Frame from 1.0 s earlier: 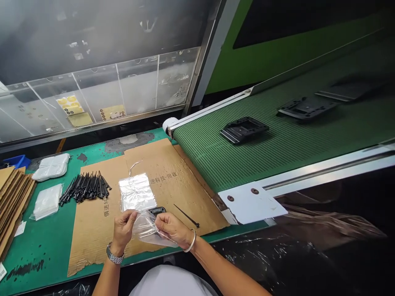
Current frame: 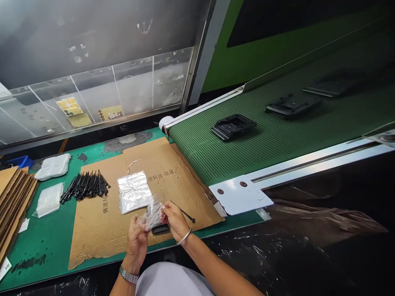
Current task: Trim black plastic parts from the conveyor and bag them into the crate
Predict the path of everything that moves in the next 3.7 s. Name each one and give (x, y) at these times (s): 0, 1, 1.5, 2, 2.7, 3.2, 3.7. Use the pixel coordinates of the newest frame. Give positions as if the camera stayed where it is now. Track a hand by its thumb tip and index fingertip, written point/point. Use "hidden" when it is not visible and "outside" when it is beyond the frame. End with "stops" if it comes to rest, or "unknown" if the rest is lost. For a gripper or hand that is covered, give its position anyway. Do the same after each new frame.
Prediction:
black plastic frame part: (160, 224) (161, 222) (152, 236) (148, 231) (136, 249) outside outside
clear plastic bag: (152, 217) (136, 223) (136, 225) (143, 229) (149, 255) outside outside
left hand: (145, 223)/(140, 216) (129, 225)/(132, 221) (140, 237)/(140, 227) (153, 238)/(157, 231) (126, 258)/(119, 245) outside outside
right hand: (159, 202)/(163, 210) (167, 229)/(170, 233) (160, 234)/(162, 236) (158, 231)/(158, 227) (144, 246)/(147, 241) (104, 291)/(105, 263) outside

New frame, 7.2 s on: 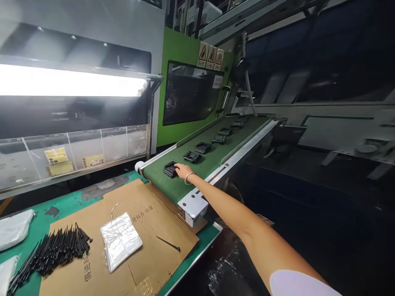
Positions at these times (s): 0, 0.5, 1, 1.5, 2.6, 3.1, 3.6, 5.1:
black plastic frame part: (171, 169) (167, 188) (153, 218) (134, 257) (141, 269) (147, 269) (145, 272) (148, 282)
thin black trimming stick: (169, 243) (169, 243) (164, 246) (150, 266) (149, 254) (155, 271) (158, 280) (162, 272)
right hand: (174, 169)/(173, 168) (173, 190)/(171, 191) (168, 243)/(166, 240) (158, 246)/(156, 257) (151, 238)/(156, 251) (155, 252)/(160, 265) (162, 261)/(167, 275) (165, 255)/(170, 272)

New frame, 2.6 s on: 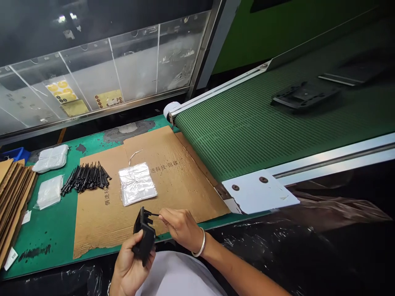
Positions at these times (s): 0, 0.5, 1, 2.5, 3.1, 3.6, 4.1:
black plastic frame part: (144, 235) (146, 247) (144, 249) (143, 266) (148, 249) (136, 234) (138, 240)
thin black trimming stick: (160, 216) (160, 241) (160, 255) (163, 266) (167, 253) (159, 240) (154, 252)
left hand: (143, 231)/(143, 229) (149, 239)/(149, 227) (146, 238)/(147, 220) (137, 250)/(140, 234) (145, 240)/(139, 217) (133, 219)/(135, 211) (135, 224)/(136, 214)
right hand: (160, 216)/(164, 227) (159, 244)/(164, 251) (165, 261)/(170, 270) (170, 267)/(173, 277) (163, 272)/(162, 257) (165, 244)/(160, 245) (153, 257)/(164, 259)

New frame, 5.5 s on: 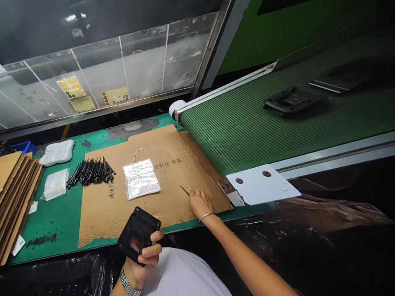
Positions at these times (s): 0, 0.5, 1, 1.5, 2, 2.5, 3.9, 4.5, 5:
black plastic frame part: (139, 235) (143, 232) (165, 207) stops
clear plastic bag: hidden hidden hidden (143, 177) (143, 177) (140, 177) (175, 210) (150, 215) (133, 210)
left hand: (147, 227)/(149, 230) (152, 223)/(157, 228) (132, 213)/(135, 211) (129, 197)/(132, 192) (135, 196)/(135, 189) (134, 194)/(124, 182) (158, 212)/(155, 216) (155, 224)/(149, 213) (127, 211)/(124, 205)
right hand: (194, 197)/(189, 195) (150, 215)/(148, 217) (160, 219)/(160, 222) (135, 194)/(135, 190) (138, 182)/(137, 185) (131, 179)/(136, 185) (177, 205)/(182, 208) (152, 209)/(154, 216) (165, 208)/(169, 207)

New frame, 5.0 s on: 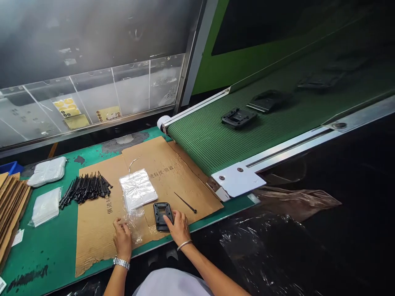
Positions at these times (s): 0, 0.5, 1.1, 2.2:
black plastic frame part: (163, 216) (152, 244) (149, 240) (158, 229)
clear plastic bag: (133, 222) (143, 222) (143, 225) (163, 234)
left hand: (127, 224)/(124, 218) (136, 222)/(136, 224) (140, 228)/(140, 222) (157, 220)/(157, 219)
right hand: (165, 215)/(167, 214) (158, 240)/(156, 242) (151, 238)/(152, 235) (180, 239)/(180, 251)

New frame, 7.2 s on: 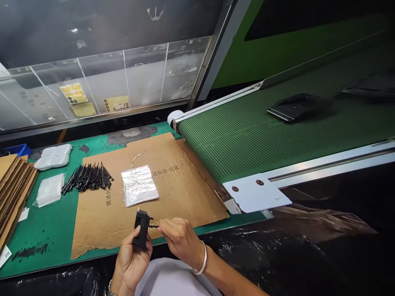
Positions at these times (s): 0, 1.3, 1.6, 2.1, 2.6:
black plastic frame part: (141, 230) (168, 257) (168, 268) (175, 284) (166, 272)
thin black trimming stick: (157, 227) (182, 268) (177, 237) (178, 253) (185, 263)
left hand: (140, 230)/(140, 226) (167, 241)/(160, 225) (169, 249)/(159, 230) (170, 270)/(162, 246) (165, 259)/(160, 237)
right hand: (160, 226)/(163, 237) (188, 265)/(192, 273) (183, 237)/(187, 249) (183, 253)/(189, 263) (198, 277)/(189, 272)

